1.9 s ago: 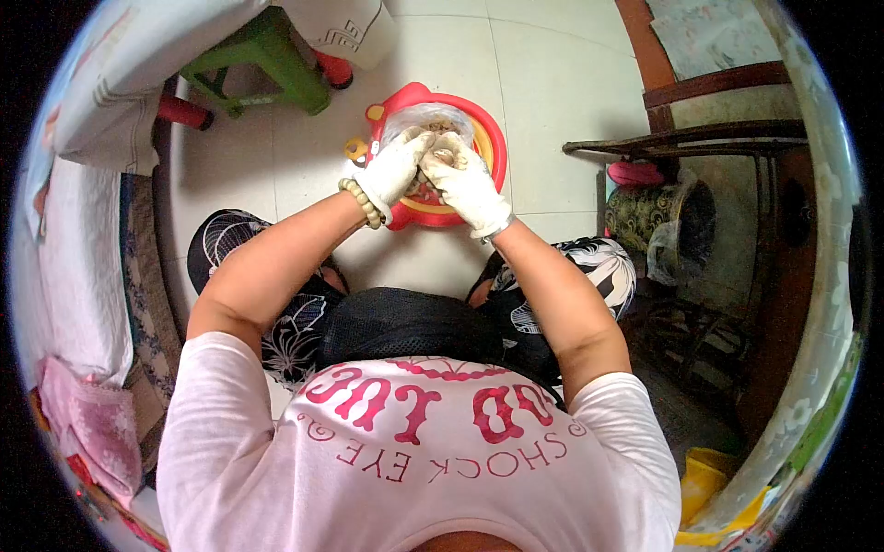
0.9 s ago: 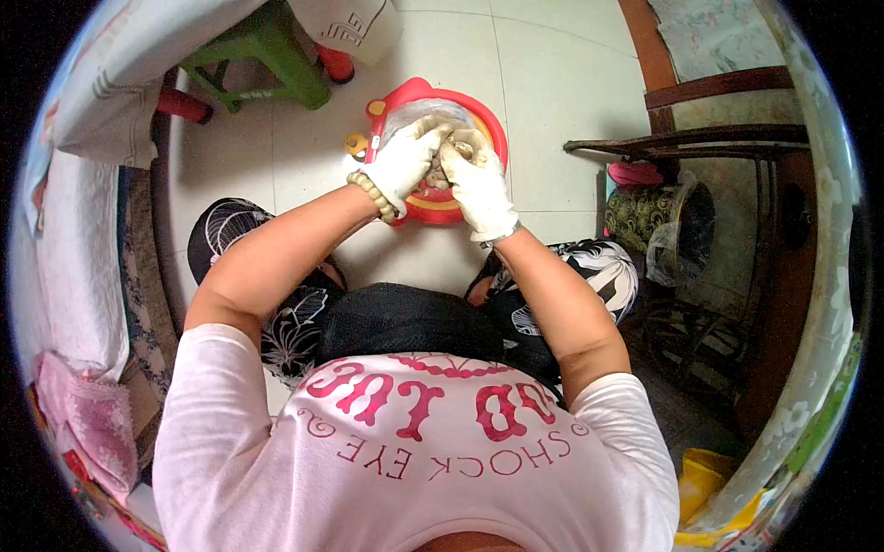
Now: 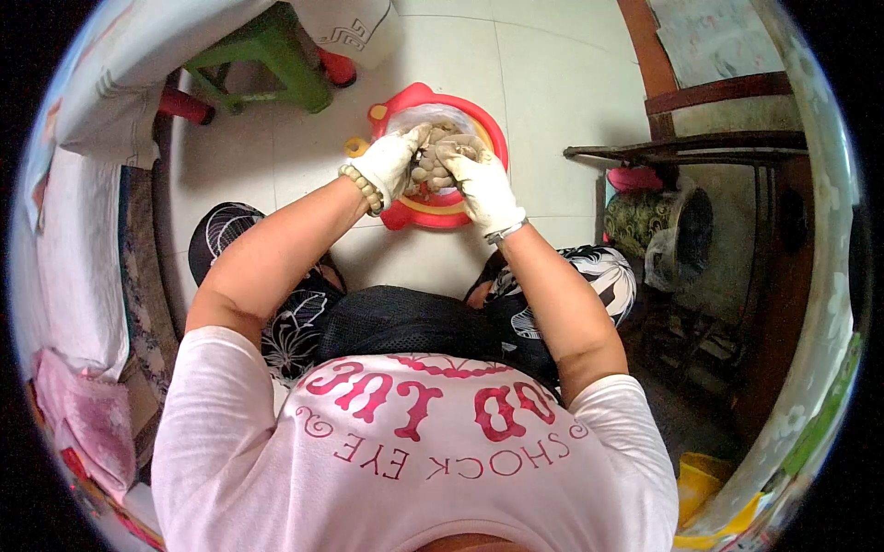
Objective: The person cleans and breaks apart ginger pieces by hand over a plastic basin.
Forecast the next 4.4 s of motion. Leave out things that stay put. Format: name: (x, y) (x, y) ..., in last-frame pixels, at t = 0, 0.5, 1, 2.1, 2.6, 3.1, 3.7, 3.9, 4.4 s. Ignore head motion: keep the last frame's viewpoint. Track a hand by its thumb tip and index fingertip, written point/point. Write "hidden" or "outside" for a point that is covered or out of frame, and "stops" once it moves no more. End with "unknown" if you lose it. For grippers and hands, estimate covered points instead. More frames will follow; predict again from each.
clear plastic bag of peelings: (435, 130) (434, 130) (436, 131) (437, 133) (432, 148) (438, 131) (436, 130) (437, 151) (437, 135)
small ginger piece: (432, 144) (450, 149) (456, 145) (458, 143) (446, 137) (451, 145) (445, 145) (445, 141) (453, 149)
left hand: (430, 127)/(445, 133) (447, 135)/(461, 139) (443, 134)/(459, 132) (453, 138)/(458, 135) (445, 126)/(446, 126) (448, 143)/(447, 138) (440, 143)/(439, 134) (437, 128)/(453, 120) (451, 145)/(452, 141)

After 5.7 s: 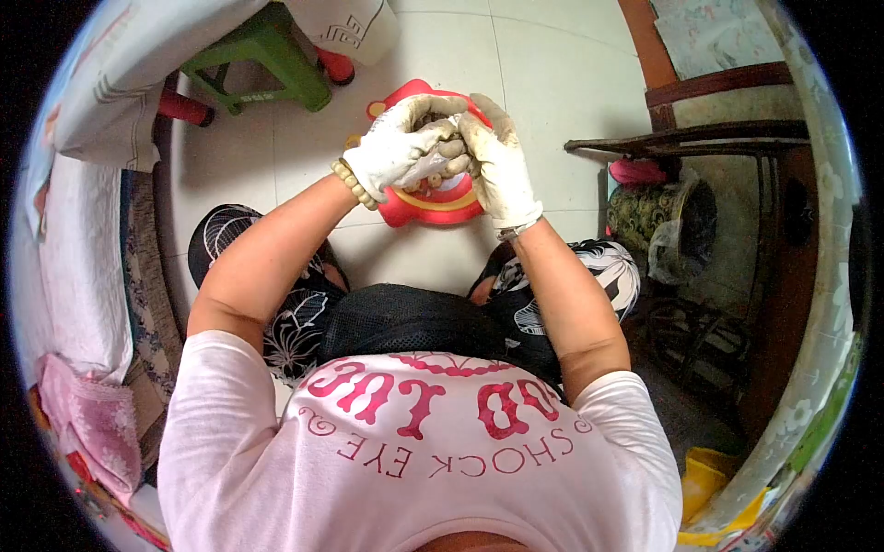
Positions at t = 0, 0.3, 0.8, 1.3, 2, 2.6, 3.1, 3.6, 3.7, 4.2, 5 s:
clear plastic bag of peelings: (431, 149) (436, 148) (440, 130) (437, 149) (431, 151) (426, 146) (429, 134) stops
small ginger piece: (457, 124) (455, 131) (445, 129) (443, 125) (452, 124) (462, 143) (450, 144) (441, 130) stops
left hand: (452, 127)/(461, 111) (453, 136)/(460, 121) (443, 127)/(451, 119) (435, 114)/(455, 112) (449, 118)/(457, 99) (408, 115)/(433, 130) (456, 157)/(456, 132) (436, 132)/(437, 125) (430, 129)/(431, 120) (427, 134)/(427, 124) (439, 124)/(444, 123)
right hand: (469, 124)/(467, 109) (464, 132)/(453, 124) (448, 140)/(439, 135) (452, 137)/(444, 125) (471, 120)/(461, 117) (481, 133)/(467, 127) (462, 133)/(450, 129) (467, 126)/(447, 126) (464, 125)/(443, 125) (463, 113)/(436, 121) (453, 124)/(437, 132)

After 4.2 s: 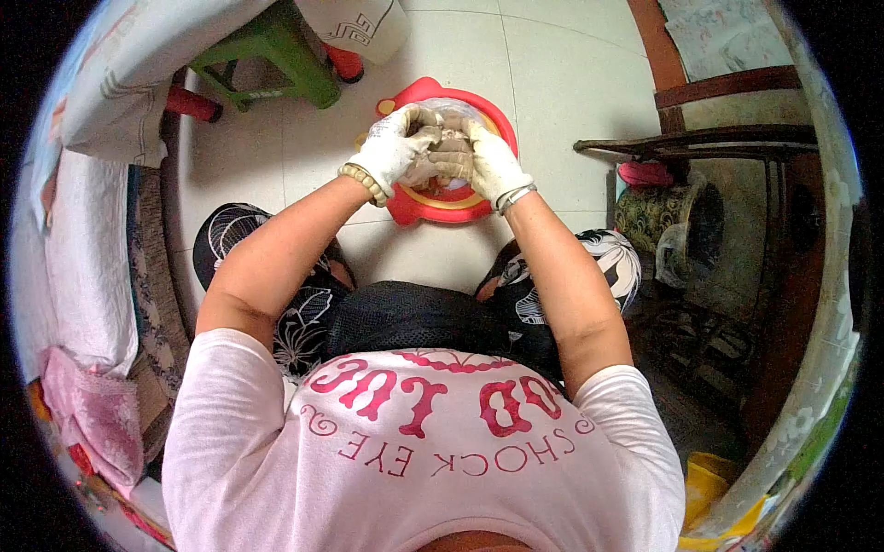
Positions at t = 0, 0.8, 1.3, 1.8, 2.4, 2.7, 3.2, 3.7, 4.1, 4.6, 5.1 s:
left hand: (435, 133)/(435, 123) (447, 125)/(453, 123) (444, 125)/(444, 118) (443, 128)/(443, 117) (449, 124)/(462, 111) (449, 134)/(461, 129) (446, 123)/(460, 130) (443, 140)/(442, 121) (436, 126)/(447, 120) (445, 139)/(448, 117) (424, 128)/(426, 115)
right hand: (472, 113)/(444, 121) (462, 125)/(445, 132) (433, 140)/(431, 138) (449, 134)/(440, 127) (445, 134)/(448, 122) (450, 128)/(442, 124) (461, 126)/(449, 122) (446, 137)/(445, 126) (453, 126)/(442, 131) (465, 115)/(434, 114) (488, 108)/(462, 116)

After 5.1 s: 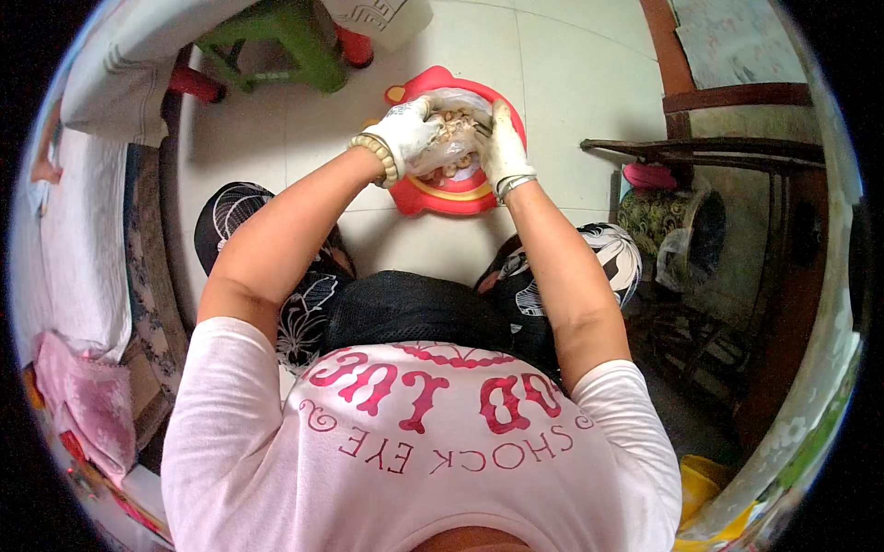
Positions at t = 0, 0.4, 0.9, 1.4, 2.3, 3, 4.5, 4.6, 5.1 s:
clear plastic bag of peelings: (449, 134) (447, 125) (453, 114) (448, 123) (448, 117) stops
small ginger piece: hidden hidden hidden (463, 145) (461, 138) (453, 131) (452, 128) (458, 124) (464, 124)
left hand: (437, 117)/(440, 104) (454, 124)/(454, 112) (451, 124)/(450, 114) (447, 126)/(445, 124) (465, 138)/(465, 122) (450, 123)/(455, 122) (454, 108)/(469, 115) (459, 109)/(468, 113) (455, 130)/(455, 114)
right hand: (504, 101)/(475, 107) (477, 167)/(474, 166) (447, 178)/(447, 163) (457, 157)/(463, 132) (453, 150)/(443, 141) (450, 140)/(447, 129) (467, 127)/(458, 127) (468, 126)/(461, 124) (474, 123)/(462, 124)

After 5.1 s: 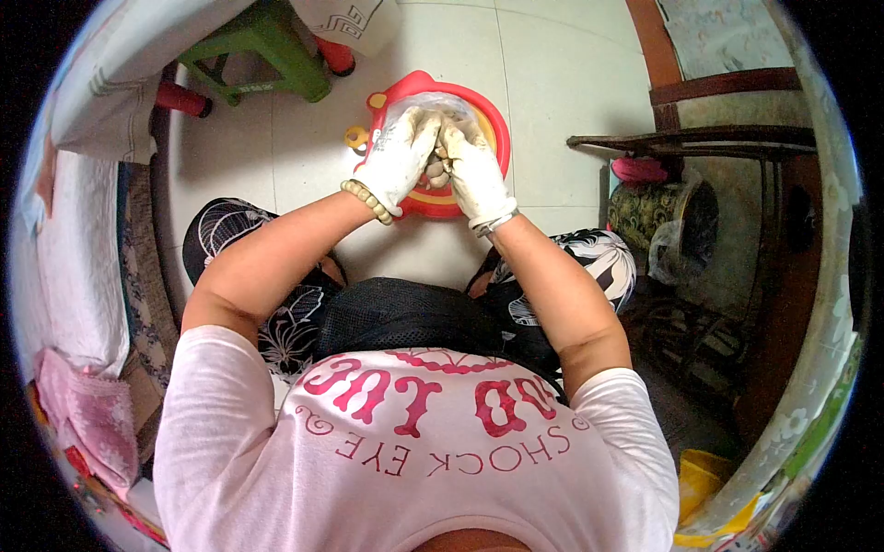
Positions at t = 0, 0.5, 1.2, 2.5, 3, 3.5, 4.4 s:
small ginger piece: (441, 128) (448, 131) (440, 125) (462, 125) (456, 127) (460, 136) (446, 128)
left hand: (433, 135)/(432, 118) (443, 138)/(441, 128) (437, 132)/(431, 116) (452, 118)/(460, 117) (452, 128)/(465, 107) (452, 139)/(466, 117) (442, 117)/(459, 116)
right hand: (450, 127)/(438, 129) (449, 138)/(439, 134) (443, 131)/(432, 138) (477, 112)/(459, 117) (464, 120)/(454, 122) (469, 135)/(455, 134) (460, 122)/(454, 121)

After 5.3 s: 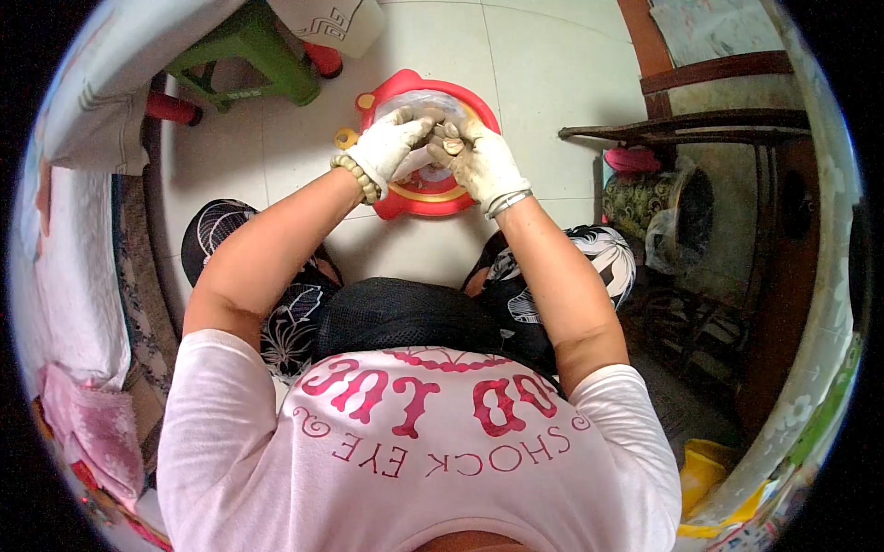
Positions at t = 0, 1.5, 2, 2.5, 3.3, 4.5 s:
small ginger piece: (452, 144) (435, 129) (432, 127) (441, 138) (448, 124) (440, 121)
right hand: (466, 115)/(445, 117) (439, 130)/(428, 128) (441, 131)/(418, 146) (449, 142)/(424, 154) (463, 117)/(432, 129) (461, 114)/(437, 125)

